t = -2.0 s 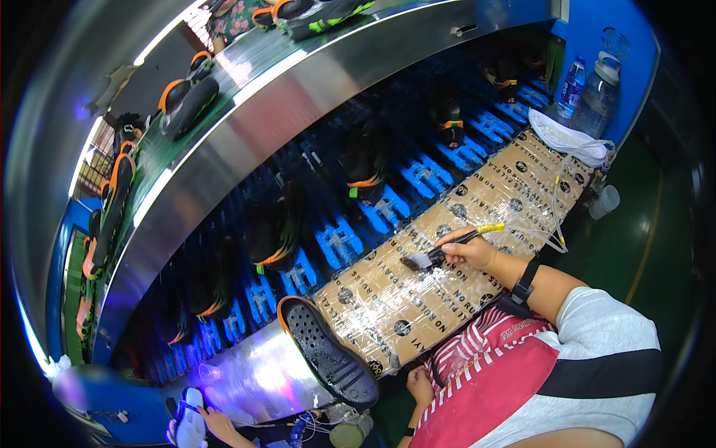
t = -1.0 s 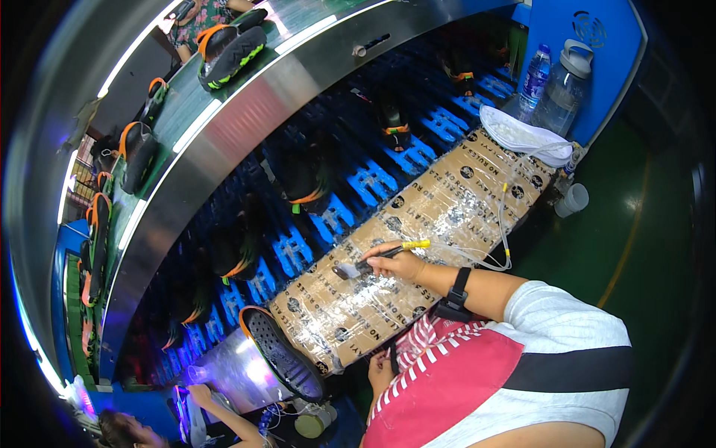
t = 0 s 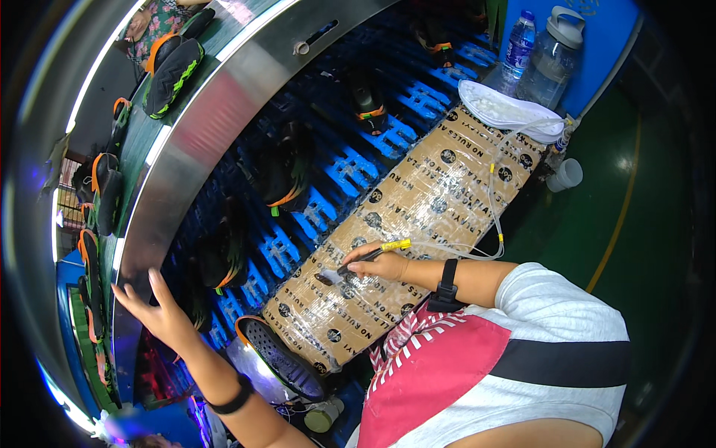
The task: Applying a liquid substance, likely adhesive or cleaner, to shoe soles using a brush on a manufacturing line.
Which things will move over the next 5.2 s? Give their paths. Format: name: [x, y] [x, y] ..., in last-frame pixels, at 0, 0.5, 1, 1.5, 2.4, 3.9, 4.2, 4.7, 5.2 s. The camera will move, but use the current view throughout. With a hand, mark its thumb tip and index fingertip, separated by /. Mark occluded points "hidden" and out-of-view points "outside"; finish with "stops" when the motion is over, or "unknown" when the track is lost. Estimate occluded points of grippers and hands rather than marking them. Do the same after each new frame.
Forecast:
black sole with orange heel: [107, 196] [106, 181] [101, 184] [91, 236] [99, 276] [103, 205] [104, 189] [106, 183] [106, 183]
left hand: [148, 272]/[116, 283] [115, 180]/[78, 217] [82, 191]/[89, 199] [58, 315]/[60, 297] [92, 388]/[76, 357] [87, 253]/[73, 279] [96, 225]/[72, 252] [80, 292]/[71, 313] [90, 296]/[85, 304]

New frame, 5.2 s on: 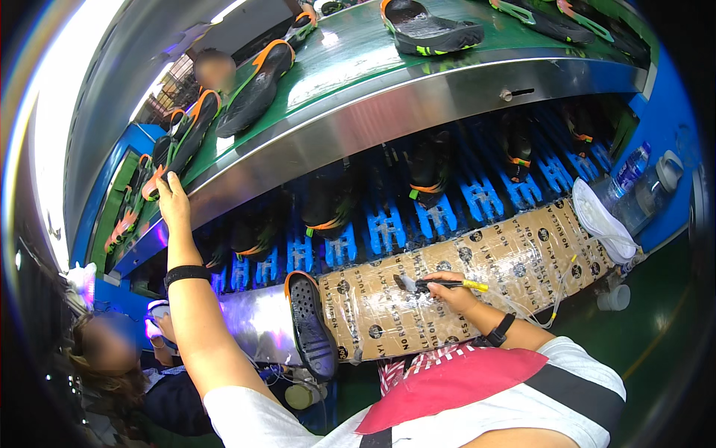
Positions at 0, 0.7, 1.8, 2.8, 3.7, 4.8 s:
glue brush with yellow-taped handle: [441, 283] [444, 282] [449, 273] [470, 304] [420, 357] [417, 385]
black sole with orange heel: [159, 164] [174, 150] [329, 319] [375, 329] [370, 333] [325, 338]
left hand: [171, 172]/[158, 175] [150, 185]/[135, 185] [331, 396]/[304, 363] [357, 348]/[396, 327] [367, 357]/[393, 333] [340, 359]/[354, 329]
right hand: [429, 287]/[425, 281] [434, 284]/[429, 279] [440, 270]/[432, 262] [459, 314]/[448, 302] [401, 354]/[395, 344] [398, 395]/[388, 387]

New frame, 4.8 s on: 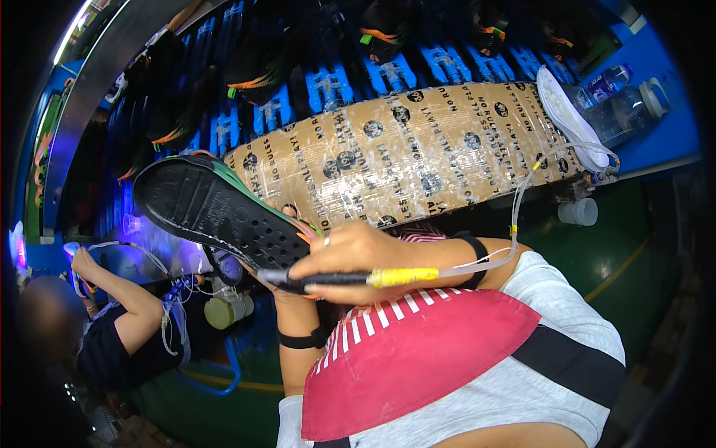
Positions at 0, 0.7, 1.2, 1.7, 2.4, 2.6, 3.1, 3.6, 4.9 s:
glue brush with yellow-taped handle: [345, 278] [349, 279] [347, 281] [358, 287] [356, 281] [361, 271] [355, 274] [363, 276] [337, 179]
black sole with orange heel: [224, 218] [187, 233] [184, 202] [245, 186] [324, 190] [321, 196] [334, 206] [331, 207] [293, 224]
left hand: [245, 248]/[261, 205] [206, 263]/[228, 214] [200, 269]/[238, 215] [225, 254]/[255, 214] [275, 224]/[298, 206] [280, 224]/[301, 206] [292, 226]/[309, 213] [289, 225]/[307, 213] [289, 245]/[324, 223]
right hand: [318, 293]/[303, 281] [328, 304]/[307, 298] [326, 297]/[302, 291] [339, 308]/[318, 310] [339, 295]/[319, 296] [344, 293]/[322, 293] [339, 286]/[318, 288] [343, 291]/[328, 293] [297, 179]/[293, 160]

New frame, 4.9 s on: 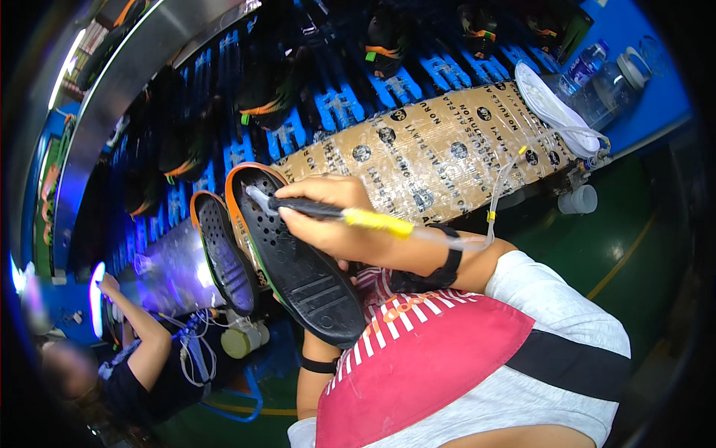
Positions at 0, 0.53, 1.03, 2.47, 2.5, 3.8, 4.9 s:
glue brush with yellow-taped handle: [324, 211] [299, 247] [293, 240] [330, 292] [330, 294] [365, 303] [374, 296]
black sole with orange heel: [294, 255] [288, 264] [284, 261] [211, 264] [209, 265] [289, 231] [314, 267]
left hand: [293, 276]/[325, 252] [299, 289]/[329, 266] [297, 289]/[323, 266] [226, 269]/[237, 235] [223, 269]/[233, 236] [224, 263]/[270, 233] [275, 244]/[299, 245]
right hand: [287, 215]/[282, 198] [269, 250]/[263, 235] [268, 240]/[266, 226] [308, 322]/[287, 311] [306, 319]/[285, 307] [352, 323]/[333, 325] [361, 306]/[341, 310]

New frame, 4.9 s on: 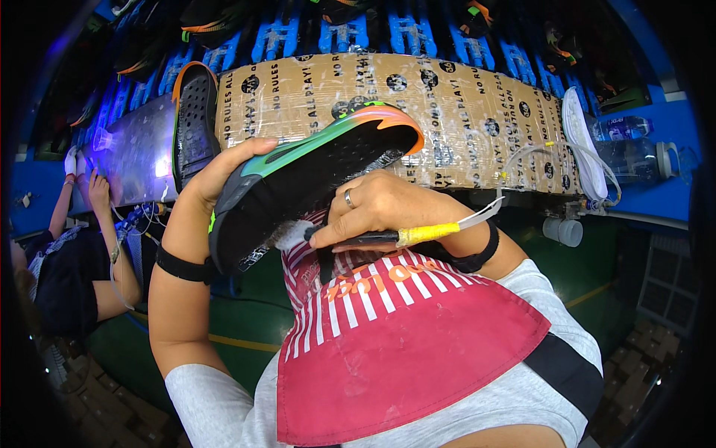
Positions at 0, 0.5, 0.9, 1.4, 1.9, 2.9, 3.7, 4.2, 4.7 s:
glue brush with yellow-taped handle: [369, 237] [369, 173] [410, 126] [400, 146] [409, 140] [446, 102] [459, 98] [443, 76] [475, 94]
black sole with orange heel: [196, 123] [196, 123] [196, 123] [196, 123] [177, 131] [158, 133] stops
black sole with orange heel: [304, 181] [310, 181] [306, 178] [256, 137] [234, 126] [202, 119] [197, 125] stops
left hand: [270, 138]/[293, 151] [258, 158]/[299, 158] [256, 164]/[303, 157] [226, 182]/[275, 150] [199, 174]/[236, 137] [173, 185]/[186, 172] unknown
right hand: [348, 245]/[324, 243] [335, 196]/[326, 179] [371, 125]/[372, 105] [372, 151]/[366, 127] [382, 146]/[378, 126] [425, 95]/[424, 82] [436, 92]/[434, 81] [422, 72]/[421, 61] [454, 83]/[452, 71]

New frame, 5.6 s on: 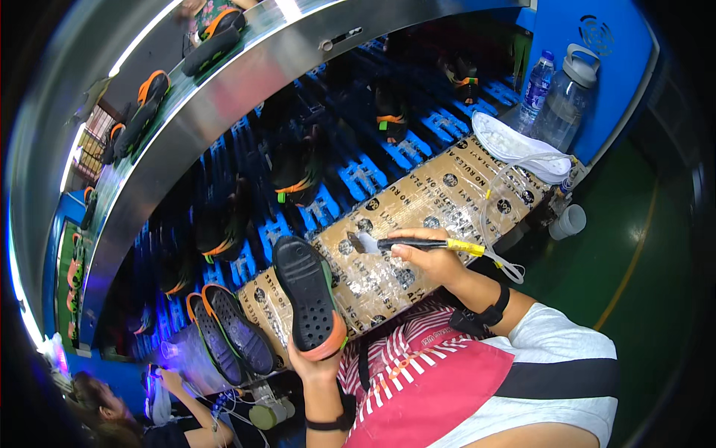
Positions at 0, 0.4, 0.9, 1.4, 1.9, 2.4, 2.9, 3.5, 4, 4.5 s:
glue brush with yellow-taped handle: [416, 243] [412, 254] [393, 277] [341, 345] [349, 362] [349, 352] [352, 359] [355, 355] [364, 362] [370, 357]
black sole with orange heel: [308, 297] [314, 289] [305, 297] [317, 290] [296, 297] [273, 314] [254, 321] [232, 319] [281, 292] [334, 296]
left hand: [289, 333]/[307, 311] [297, 326]/[330, 298] [305, 326]/[337, 298] [321, 338]/[343, 304] [310, 335]/[334, 310] [287, 342]/[304, 311] [275, 343]/[292, 313] [253, 363]/[284, 316] [268, 352]/[292, 318] [295, 335]/[317, 317]
right hand: [395, 250]/[389, 237] [392, 260]/[385, 248] [370, 288]/[363, 279] [330, 340]/[317, 327] [329, 366]/[316, 360] [329, 360]/[320, 350] [336, 375]/[320, 365] [341, 369]/[324, 361] [355, 382]/[337, 380] [357, 375]/[339, 375]

